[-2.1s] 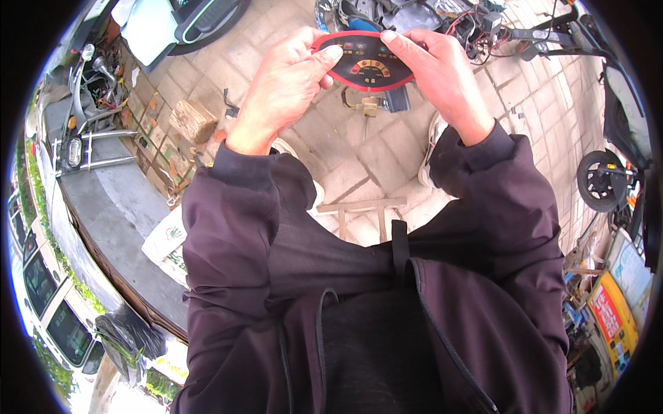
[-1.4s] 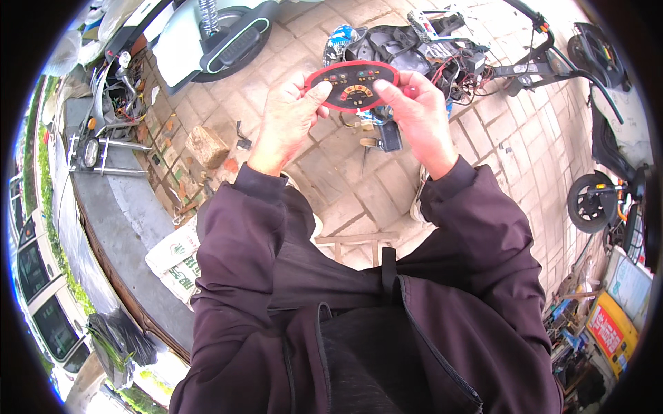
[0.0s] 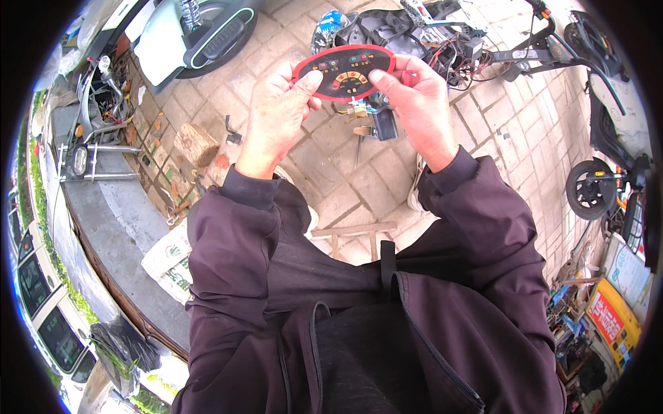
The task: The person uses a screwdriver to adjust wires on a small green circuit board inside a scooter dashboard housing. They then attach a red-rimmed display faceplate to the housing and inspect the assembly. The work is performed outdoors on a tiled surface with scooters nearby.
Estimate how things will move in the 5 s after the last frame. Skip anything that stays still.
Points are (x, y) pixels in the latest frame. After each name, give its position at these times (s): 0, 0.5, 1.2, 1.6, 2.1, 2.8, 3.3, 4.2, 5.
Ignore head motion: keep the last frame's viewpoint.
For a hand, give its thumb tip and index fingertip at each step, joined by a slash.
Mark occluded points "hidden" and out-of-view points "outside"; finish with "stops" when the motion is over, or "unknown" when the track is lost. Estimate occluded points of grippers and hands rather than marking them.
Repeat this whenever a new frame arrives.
red-rimmed oval display faceplate with green circuit board: (344, 72) (344, 73) (350, 67) (344, 68) (353, 82) (337, 73) (324, 88) (341, 88) (350, 55)
clear oval plastic dashboard cover: hidden hidden hidden hidden hidden hidden (168, 393) (182, 354) (94, 333)
red-handled screwdriver: (409, 80) (404, 80) (411, 108) (420, 79) (418, 76) (417, 72) hidden hidden hidden
left hand: (319, 74)/(322, 76) (318, 72)/(321, 74) (308, 69)/(314, 82) (301, 62)/(308, 72) (319, 72)/(320, 83) (273, 78)/(289, 91) (246, 166)/(257, 166) (191, 352)/(195, 355) (203, 128)/(206, 128)
right hand: (376, 72)/(376, 62) (375, 75)/(376, 64) (397, 63)/(386, 65) (391, 64)/(382, 64) (383, 66)/(384, 73) (384, 68)/(380, 67) (371, 80)/(363, 74) (376, 78)/(370, 77) (402, 54)/(393, 52)

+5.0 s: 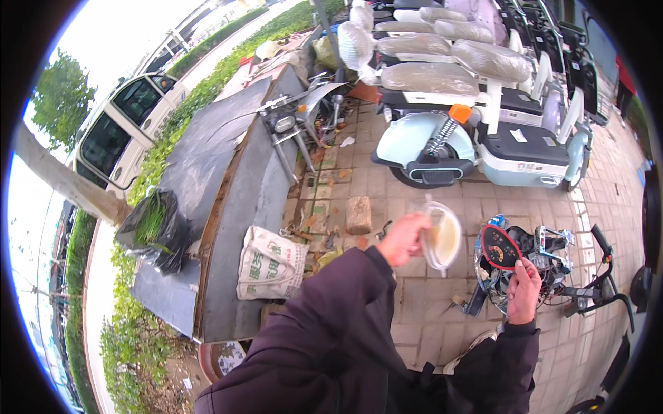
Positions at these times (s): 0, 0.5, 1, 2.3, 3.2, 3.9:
red-rimmed oval display faceplate with green circuit board: (500, 248) (510, 253) (505, 254) hidden (493, 266) (516, 258)
clear oval plastic dashboard cover: (441, 237) (510, 225) (516, 227) (524, 240) (510, 244) (513, 243)
red-handled screwdriver: hidden (535, 282) (530, 282) (493, 292) (495, 292) (536, 285)
left hand: (430, 224)/(431, 226) (466, 235)/(466, 241) (469, 228)/(469, 243) (471, 228)/(477, 248) (468, 239)/(476, 248) (468, 241)/(473, 252)
right hand: (521, 261)/(518, 258) (528, 269)/(526, 265) (522, 268)/(520, 265) (492, 283)/(488, 274) (492, 288)/(499, 262) (530, 269)/(534, 268)

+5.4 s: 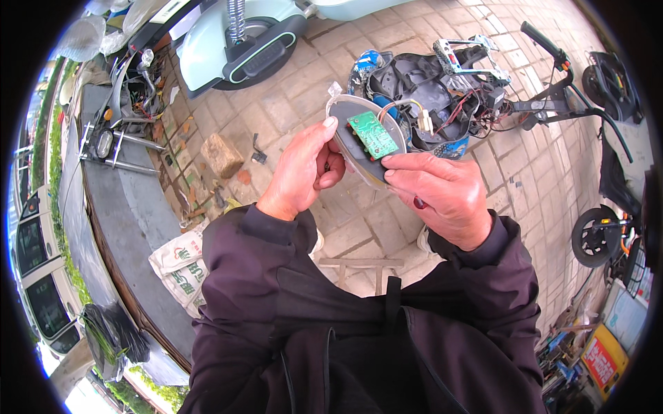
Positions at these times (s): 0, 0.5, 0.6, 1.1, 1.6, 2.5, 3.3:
red-handled screwdriver: (420, 203) (438, 167) (431, 168) (428, 167) (421, 176) (415, 177) hidden
left hand: (326, 120)/(351, 138) (317, 119)/(341, 132) (322, 120)/(346, 133) (325, 121)/(345, 135) (333, 123)/(347, 132) (347, 133)/(354, 140) (346, 142)/(346, 147)
right hand: (403, 183)/(397, 179) (404, 155)/(409, 155) (396, 159)/(395, 153) (389, 161)/(400, 141) (387, 170)/(408, 144) (393, 167)/(413, 158) (401, 144)/(400, 155)

